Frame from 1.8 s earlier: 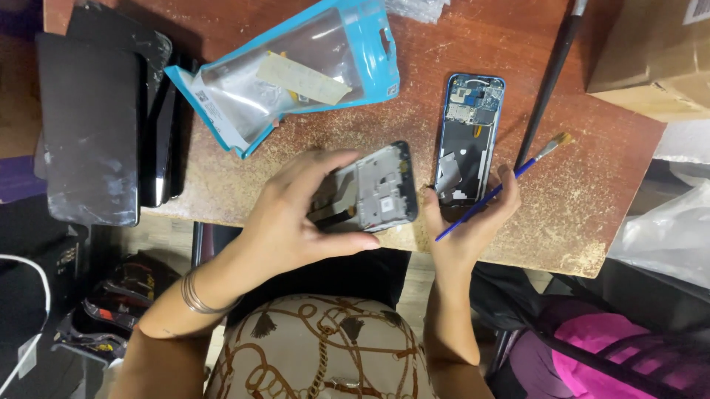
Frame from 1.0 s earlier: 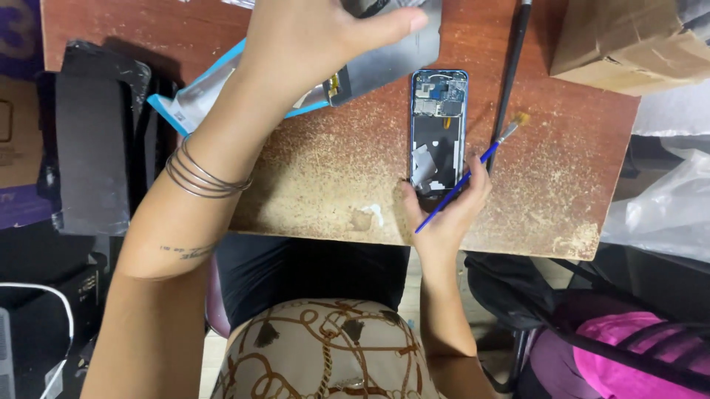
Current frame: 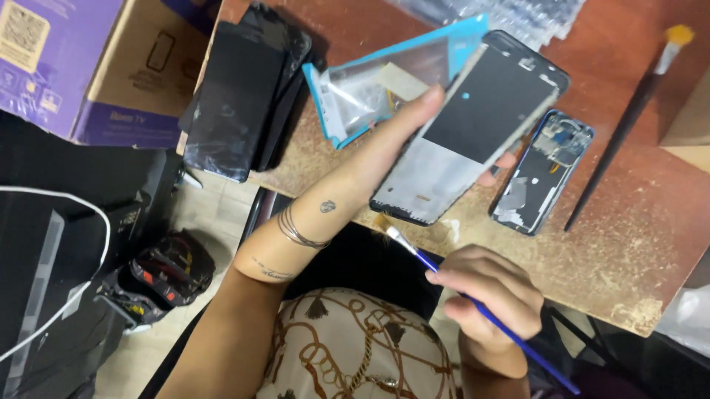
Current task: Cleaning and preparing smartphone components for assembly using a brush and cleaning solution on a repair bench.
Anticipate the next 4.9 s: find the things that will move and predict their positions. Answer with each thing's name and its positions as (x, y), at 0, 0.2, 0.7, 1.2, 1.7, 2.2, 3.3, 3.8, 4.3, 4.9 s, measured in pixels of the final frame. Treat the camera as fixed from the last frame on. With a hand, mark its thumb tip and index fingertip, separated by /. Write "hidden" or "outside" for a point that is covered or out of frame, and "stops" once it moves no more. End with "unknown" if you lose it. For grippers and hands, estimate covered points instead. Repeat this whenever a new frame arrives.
black and silver phone midframe: (470, 129) (468, 140) (463, 151) (460, 162) (449, 183) (436, 187) (419, 168) (420, 170) stops
blue-handled paintbrush: (475, 303) (477, 280) (463, 294) (474, 280) (475, 287) (467, 289) (490, 194) (488, 200) (485, 218) (458, 236)
left hand: (440, 94)/(499, 132) (433, 96)/(493, 135) (437, 109)/(494, 149) (431, 122)/(488, 166) (429, 144)/(479, 186) (418, 153)/(458, 189) (385, 143)/(429, 159) (384, 146)/(433, 157) (381, 144)/(424, 160) (379, 141)/(421, 155)
right hand: (445, 306)/(437, 271) (459, 288)/(449, 252) (437, 286)/(429, 261) (461, 285)/(454, 253) (458, 266)/(450, 262) (415, 266)/(435, 246) (397, 196)/(400, 195) (405, 186)/(407, 189) (405, 197)/(406, 198) (403, 211)/(402, 211)

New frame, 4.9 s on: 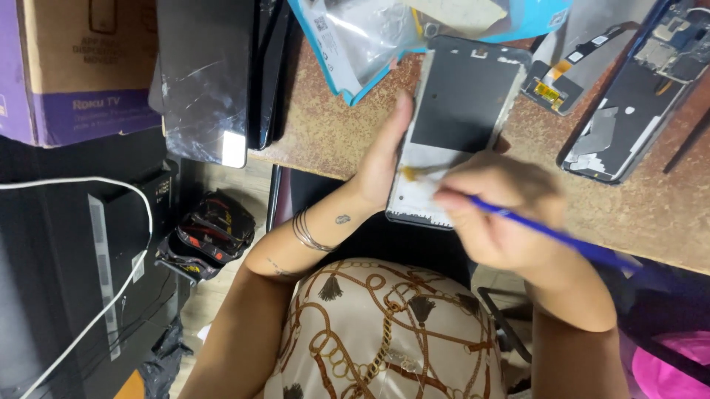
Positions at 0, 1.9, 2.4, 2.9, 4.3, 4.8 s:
black and silver phone midframe: (457, 131) (555, 168) (547, 204) (564, 200) (614, 174) (542, 147)
blue-handled paintbrush: (524, 222) (657, 277) (635, 306) (637, 306) (675, 343) (646, 203)
left hand: (404, 92)/(464, 104) (476, 184)/(464, 143) (468, 164)/(468, 157) (461, 168)/(457, 162) (376, 187)/(463, 134) (447, 140)/(524, 126)
right hand: (446, 193)/(443, 189) (643, 188)/(709, 230) (519, 166)/(473, 157) (632, 232)/(686, 213) (702, 230)/(683, 223) (633, 136)/(700, 131)

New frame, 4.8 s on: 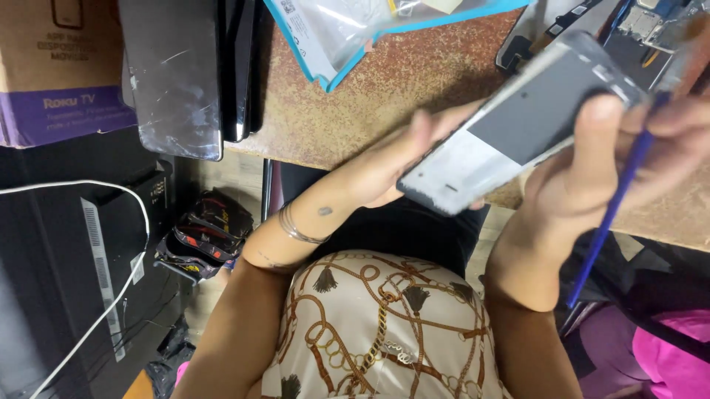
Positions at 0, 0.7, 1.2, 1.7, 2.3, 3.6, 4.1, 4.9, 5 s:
black and silver phone midframe: (519, 124) (492, 113) (491, 107) (493, 112) (494, 110) (500, 105) (501, 107) (488, 101) (494, 105)
blue-handled paintbrush: (627, 177) (514, 243) (525, 235) (528, 240) (517, 249) (513, 260) (514, 266) (492, 267) (503, 256)
left hand: (419, 121)/(503, 105) (429, 110)/(479, 102) (427, 110)/(477, 104) (431, 114)/(481, 104) (424, 111)/(472, 105) (418, 113)/(464, 104) (416, 112)/(462, 100) (411, 111)/(453, 102) (413, 110)/(453, 98)
right hand: (612, 108)/(678, 99) (470, 187)/(452, 190) (451, 196)/(451, 180) (457, 196)/(452, 192) (466, 188)/(443, 186) (451, 194)/(430, 195) (450, 197)/(431, 200) (435, 203)/(415, 200) (451, 196)/(435, 189)

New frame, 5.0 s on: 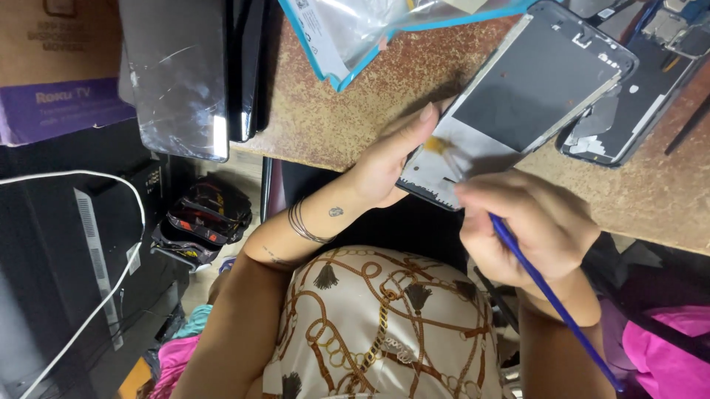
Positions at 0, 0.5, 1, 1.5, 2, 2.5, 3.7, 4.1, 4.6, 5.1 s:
black and silver phone midframe: (517, 109) (511, 107) (517, 113) (517, 145) (575, 192) (556, 204) (571, 198) (566, 204) (565, 205) (597, 199)
blue-handled paintbrush: (528, 269) (496, 280) (486, 289) (665, 168) outside (697, 322) (696, 307) (684, 306) (681, 307) outside
left hand: (431, 111)/(473, 99) (428, 110)/(474, 101) (432, 111)/(479, 102) (448, 159)/(485, 126) (480, 172)/(483, 155) (472, 154)/(478, 157) (477, 136)/(483, 148) (490, 144)/(496, 134) (477, 139)/(489, 142) (483, 152)/(491, 142)
right hand: (475, 206)/(456, 197) (453, 212)/(436, 209) (445, 223)/(424, 218) (575, 138)/(675, 103) (683, 219)/outside (641, 242)/(688, 263) (662, 235)/(698, 256) (652, 239)/(690, 263) (655, 244)/(683, 264) outside

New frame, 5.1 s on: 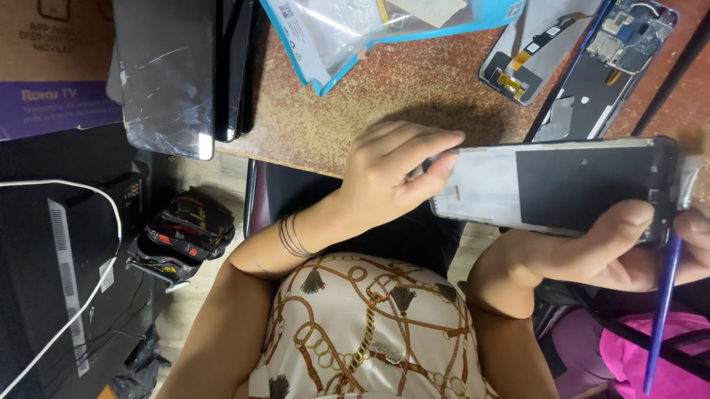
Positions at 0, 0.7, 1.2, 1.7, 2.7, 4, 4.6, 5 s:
black and silver phone midframe: (549, 187) (525, 190) (532, 185) (543, 193) (492, 116) (486, 99) stops
blue-handled paintbrush: (671, 262) (624, 268) (634, 262) (656, 280) (569, 147) (543, 182) (543, 193) (548, 169)
left hand: (451, 151)/(457, 141) (449, 132)/(453, 140) (438, 129)/(442, 138) (458, 149)/(458, 128) (420, 133)/(467, 139) (415, 118)/(460, 134) (412, 122)/(458, 129) (411, 117)/(455, 135)
right hand: (643, 211)/(678, 220) (605, 212)/(627, 233) (613, 207)/(641, 218) (589, 230)/(625, 246) (551, 133)/(527, 147) (474, 150)/(460, 163) (441, 148)/(440, 173) (463, 140)/(453, 148)

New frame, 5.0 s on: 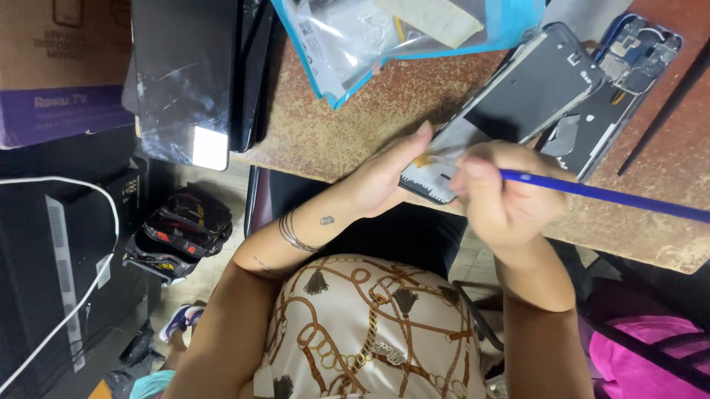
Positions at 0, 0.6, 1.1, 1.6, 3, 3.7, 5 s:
blue-handled paintbrush: (566, 186) (561, 216) (558, 203) (557, 201) (555, 193) (549, 239) (536, 256)
right hand: (483, 154)/(470, 160) (469, 162)/(457, 172) (477, 161)/(467, 164) (466, 159)/(457, 173) (448, 153)/(453, 164) (467, 192)/(452, 194) (456, 209)/(438, 197)

